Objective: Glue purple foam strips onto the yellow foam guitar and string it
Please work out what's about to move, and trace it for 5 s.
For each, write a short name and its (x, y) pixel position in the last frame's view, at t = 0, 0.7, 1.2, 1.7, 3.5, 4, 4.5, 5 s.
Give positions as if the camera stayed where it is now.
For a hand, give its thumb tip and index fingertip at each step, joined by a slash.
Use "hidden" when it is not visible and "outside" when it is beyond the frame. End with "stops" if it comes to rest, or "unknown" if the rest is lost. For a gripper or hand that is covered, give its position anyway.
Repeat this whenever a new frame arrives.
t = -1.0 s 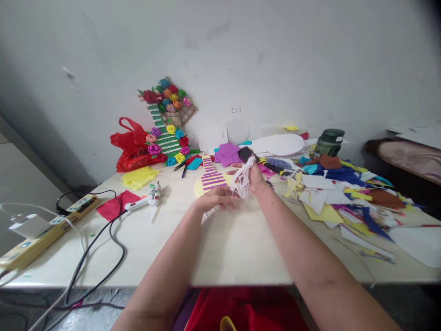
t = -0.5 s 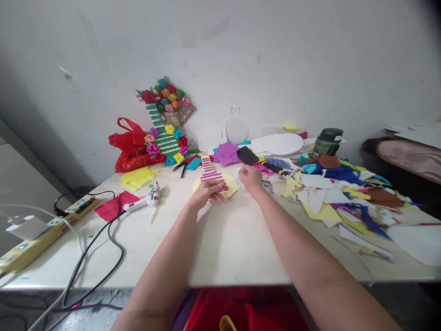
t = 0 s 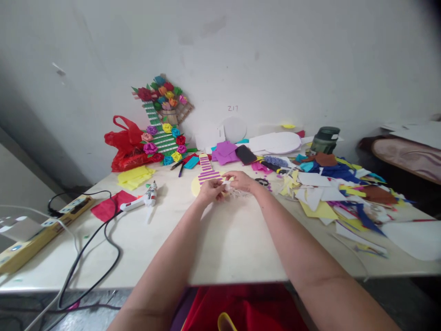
white string bundle: (233, 188) (241, 186) (232, 187) (240, 180) (229, 187) (224, 192) (224, 195) (229, 192)
left hand: (229, 185)/(225, 187) (218, 177)/(216, 177) (221, 184)/(220, 181) (212, 181)/(212, 178) (222, 179)/(222, 182) (218, 178)/(218, 179) (218, 178)/(218, 179) (221, 180)/(220, 181)
right hand: (231, 183)/(223, 177) (242, 171)/(242, 166) (234, 184)/(223, 174) (242, 167)/(241, 170) (228, 177)/(224, 173) (230, 192)/(223, 194) unknown

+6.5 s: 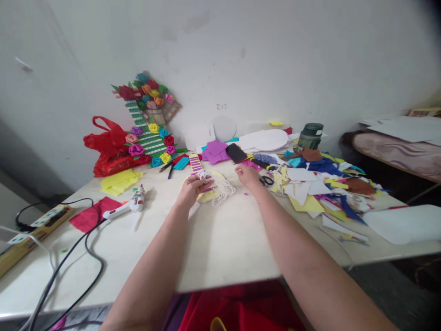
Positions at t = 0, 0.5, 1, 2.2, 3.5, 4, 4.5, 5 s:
white string bundle: (221, 188) (221, 189) (223, 187) (217, 188) (203, 190) (203, 191) (203, 197) (202, 198)
left hand: (207, 181)/(207, 178) (199, 178)/(197, 177) (202, 174)/(198, 176) (216, 181)/(213, 180) (199, 174)/(197, 179) (200, 183)/(199, 182) (201, 175)/(196, 164) (200, 174)/(204, 176)
right hand: (236, 170)/(237, 169) (225, 178)/(229, 182) (225, 176)/(227, 180) (227, 181)/(221, 176) (250, 149)/(245, 158) (246, 153)/(244, 158) (222, 159)/(222, 169) (237, 152)/(236, 159)

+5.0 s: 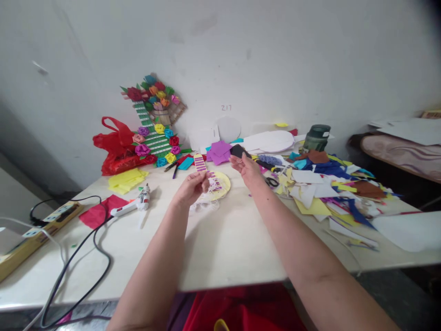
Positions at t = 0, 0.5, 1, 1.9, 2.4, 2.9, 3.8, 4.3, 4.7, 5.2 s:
white string bundle: (207, 198) (202, 200) (219, 188) (255, 185) (257, 181) (257, 182) (252, 181) (251, 181) (239, 184) (241, 183)
left hand: (206, 175)/(209, 177) (155, 165)/(159, 162) (156, 165)/(161, 161) (167, 166)/(169, 166) (189, 178)/(188, 181) (179, 179)/(179, 181) (180, 166)/(184, 167) (180, 168)/(183, 168) (175, 171)/(179, 170) (182, 169)/(187, 169)
right hand: (242, 153)/(241, 160) (206, 188)/(211, 185) (225, 177)/(220, 177) (237, 175)/(234, 176) (235, 181)/(231, 177) (233, 180)/(232, 181) (213, 178)/(211, 177) (211, 177)/(209, 177) (234, 167)/(230, 166) (250, 162)/(246, 162)

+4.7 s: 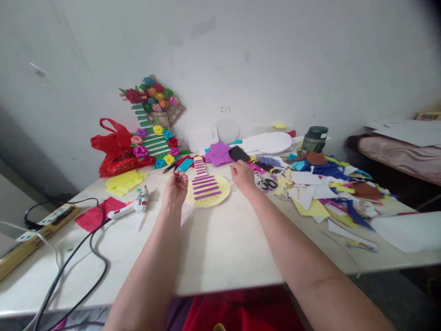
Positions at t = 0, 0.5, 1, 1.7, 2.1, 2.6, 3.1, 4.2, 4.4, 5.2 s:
white string bundle: (238, 186) (240, 185) (242, 185) (243, 185) (241, 185) (254, 183) (255, 182) (252, 181) stops
left hand: (173, 173)/(178, 172) (180, 170)/(186, 170) (177, 173)/(181, 173) (186, 177)/(189, 178) (184, 180)/(186, 184) (186, 181)/(184, 182) (187, 178)/(186, 181) (185, 176)/(186, 176) unknown
right hand: (233, 168)/(229, 167) (248, 163)/(245, 163) (252, 160)/(248, 159) (264, 166)/(257, 164) (255, 166)/(250, 162) (231, 180)/(228, 183) (228, 177)/(227, 179) (208, 172)/(212, 173) (204, 168)/(211, 170) (202, 163)/(203, 169)

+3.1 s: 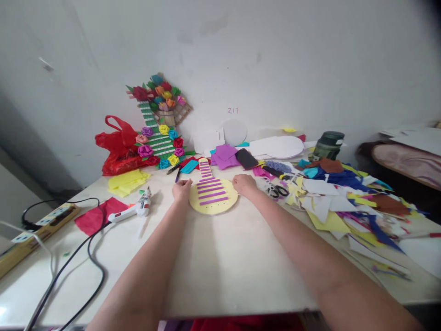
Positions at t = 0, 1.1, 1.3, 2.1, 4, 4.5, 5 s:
white string bundle: (263, 188) (259, 186) (260, 187) (259, 184) (238, 194) (234, 195) (243, 193)
yellow foam guitar with purple strips: (212, 190) (212, 193) (211, 194) (209, 195) (198, 193) (198, 193) (207, 191)
right hand: (235, 182)/(234, 183) (214, 175)/(217, 176) (209, 171)/(217, 173) (208, 166)/(209, 171) (201, 176)/(198, 177) unknown

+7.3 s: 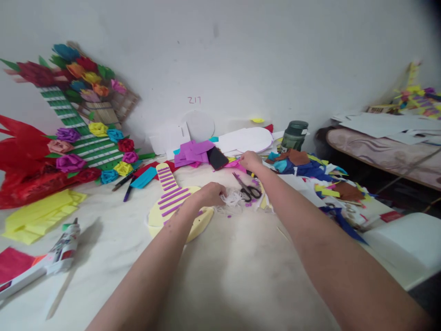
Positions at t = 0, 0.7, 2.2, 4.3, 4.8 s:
black-handled scissors: (246, 188) (246, 188) (248, 182) (219, 180) (222, 182)
left hand: (222, 203)/(227, 200) (218, 195)/(218, 182) (245, 176)/(244, 184) (214, 179)/(219, 182) (217, 179)/(220, 182)
right hand: (242, 163)/(240, 162) (241, 180)/(246, 181) (241, 174)/(238, 167) unknown

